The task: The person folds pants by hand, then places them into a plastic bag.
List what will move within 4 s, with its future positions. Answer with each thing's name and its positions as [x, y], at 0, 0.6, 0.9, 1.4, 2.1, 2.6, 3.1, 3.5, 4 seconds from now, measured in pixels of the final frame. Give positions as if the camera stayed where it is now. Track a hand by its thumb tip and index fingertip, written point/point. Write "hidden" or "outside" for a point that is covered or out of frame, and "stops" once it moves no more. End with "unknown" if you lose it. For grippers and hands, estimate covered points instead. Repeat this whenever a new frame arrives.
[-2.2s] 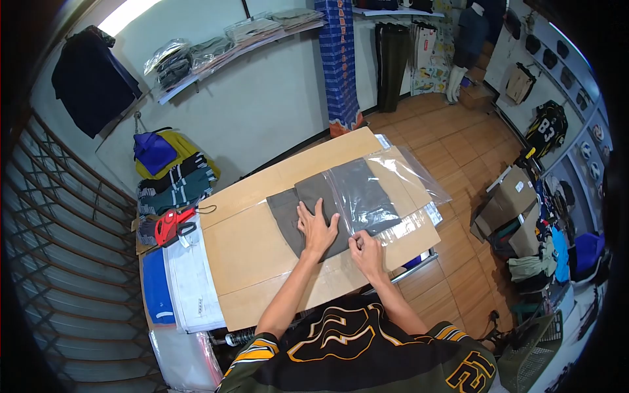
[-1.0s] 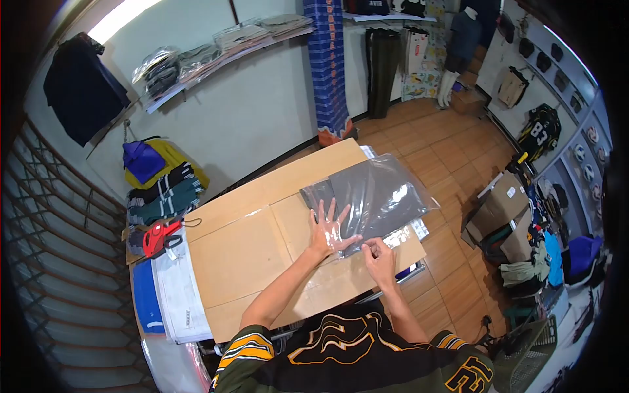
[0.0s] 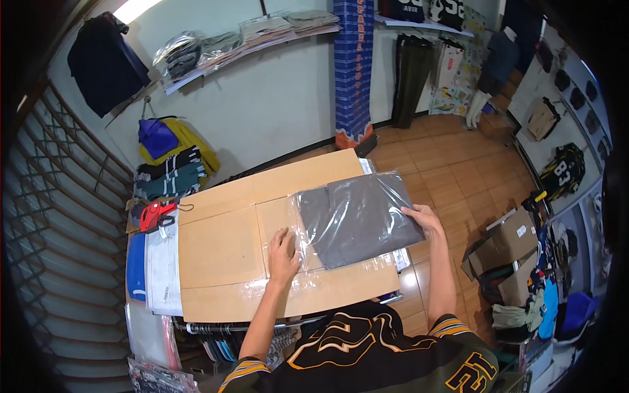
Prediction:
dark gray folded pants: [358, 219] [393, 207] [448, 184] [449, 172] [343, 226] [349, 217] [332, 205] stops
clear plastic bag: [355, 220] [390, 208] [445, 185] [445, 172] [345, 230] [350, 221] [332, 208] stops
left hand: [298, 248]/[293, 233] [299, 243]/[293, 235] [299, 243]/[293, 235] [322, 238]/[309, 223] [315, 281]/[305, 271] [315, 275]/[306, 271] [309, 264]/[300, 260] [306, 262]/[303, 261] [293, 267]/[299, 272]
right hand: [402, 210]/[402, 212] [430, 193]/[432, 188] [479, 170]/[480, 164] [492, 164]/[491, 152] [343, 191]/[342, 169] [384, 262]/[392, 243] [369, 228]/[371, 208] [384, 242]/[393, 225] [390, 243]/[396, 233]

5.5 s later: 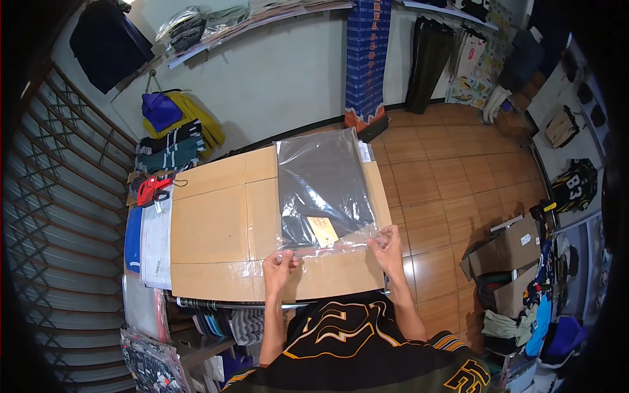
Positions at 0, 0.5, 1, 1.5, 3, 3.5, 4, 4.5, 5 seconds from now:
dark gray folded pants: [321, 190] [321, 190] [321, 190] [321, 190] [321, 190] [322, 190] [322, 189] [320, 190] [331, 215]
clear plastic bag: [323, 194] [323, 194] [323, 194] [322, 194] [323, 193] [324, 193] [324, 192] [322, 194] [332, 220]
left hand: [289, 250]/[292, 254] [284, 251]/[287, 257] [290, 252]/[293, 255] [295, 251]/[297, 253] [311, 248]/[314, 253] [315, 248]/[317, 253] [307, 245]/[310, 251] [278, 225]/[279, 227] [286, 217]/[286, 218]
right hand: [370, 240]/[382, 231] [371, 241]/[381, 231] [365, 240]/[376, 231] [361, 241]/[370, 232] [346, 244]/[353, 238] [341, 245]/[349, 240] [356, 239]/[364, 232] [368, 210]/[381, 206] [364, 248]/[368, 241]

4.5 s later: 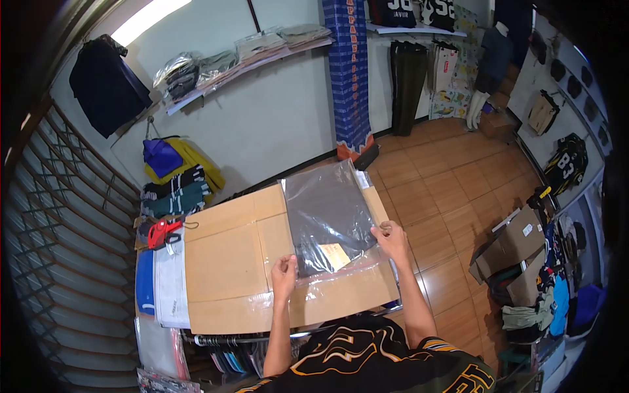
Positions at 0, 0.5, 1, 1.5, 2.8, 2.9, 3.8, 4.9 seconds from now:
dark gray folded pants: [327, 218] [339, 240] [411, 268] [469, 266] [414, 145] [405, 136] [336, 47] [298, 36]
clear plastic bag: [329, 222] [341, 245] [409, 273] [465, 272] [415, 152] [406, 142] [337, 51] [299, 40]
left hand: [292, 255]/[293, 257] [299, 247]/[298, 249] [399, 258]/[394, 249] [482, 239]/[477, 231] [397, 122]/[391, 124] [390, 112]/[384, 114] [324, 36]/[318, 34] [282, 31]/[272, 30]
right hand: [373, 230]/[384, 225] [374, 265]/[377, 259] [455, 284]/[455, 267] [505, 263]/[494, 267] [434, 125]/[428, 125] [425, 117]/[419, 117] [354, 32]/[351, 30] [319, 22]/[321, 21]

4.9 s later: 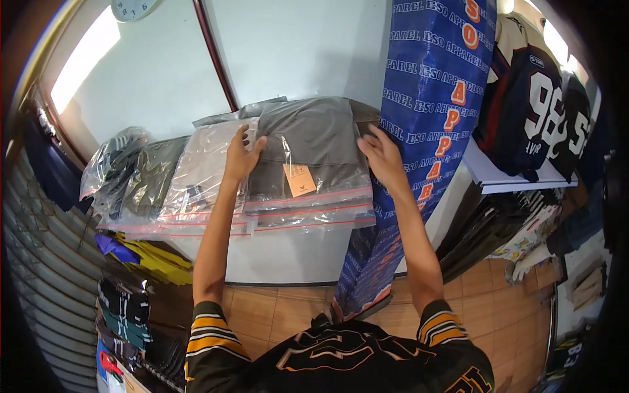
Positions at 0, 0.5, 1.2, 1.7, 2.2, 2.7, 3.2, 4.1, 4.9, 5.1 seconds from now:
left hand: [263, 140]/[245, 126] [301, 342]/[301, 344] outside outside outside outside outside outside outside outside
right hand: [360, 144]/[369, 130] [387, 311]/[387, 308] [408, 350]/[408, 350] [387, 384]/[389, 384] outside outside outside outside unknown

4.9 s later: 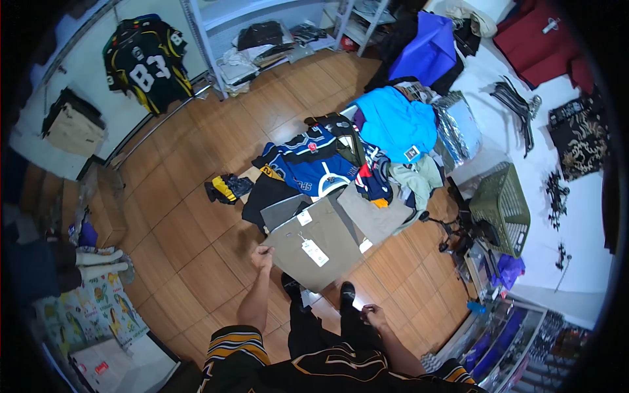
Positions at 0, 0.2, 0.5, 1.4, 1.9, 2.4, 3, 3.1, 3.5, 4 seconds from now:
khaki pants with white tags: [314, 247] [321, 246] [344, 250] [390, 326] [425, 392] outside outside outside outside outside
left hand: [275, 248]/[267, 244] [294, 260]/[287, 259] [330, 275]/[327, 276] [412, 376]/[410, 376] outside outside outside outside outside outside
right hand: [362, 308]/[362, 307] [371, 298]/[371, 297] [399, 268]/[397, 270] [388, 300]/[371, 293] [391, 384]/[383, 386] outside outside outside outside outside

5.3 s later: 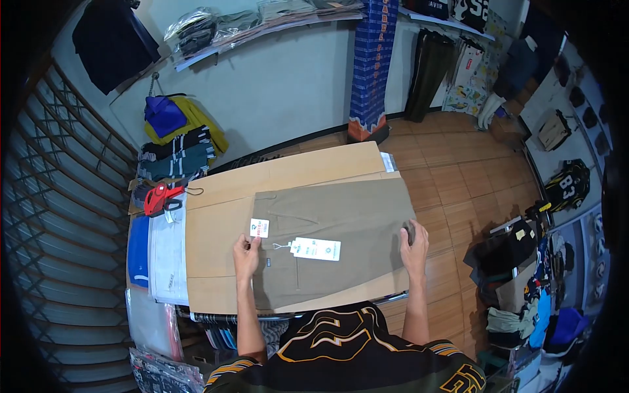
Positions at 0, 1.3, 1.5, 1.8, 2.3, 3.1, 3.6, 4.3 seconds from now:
khaki pants with white tags: [332, 236] [274, 242] [273, 241] [272, 242] [269, 242] [267, 242] [208, 265] [208, 255]
cardboard folding board: [290, 224] [290, 224] [290, 224] [290, 224] [290, 224] [287, 232] [270, 223] [275, 216]
left hand: [257, 238]/[253, 246] [166, 256]/[163, 261] [165, 255]/[162, 260] [164, 255]/[159, 257] [183, 263]/[177, 260] [180, 263]/[174, 260] [160, 272]/[162, 268] [165, 255]/[152, 255]
right hand: [404, 231]/[411, 221] [317, 244]/[332, 225] unknown

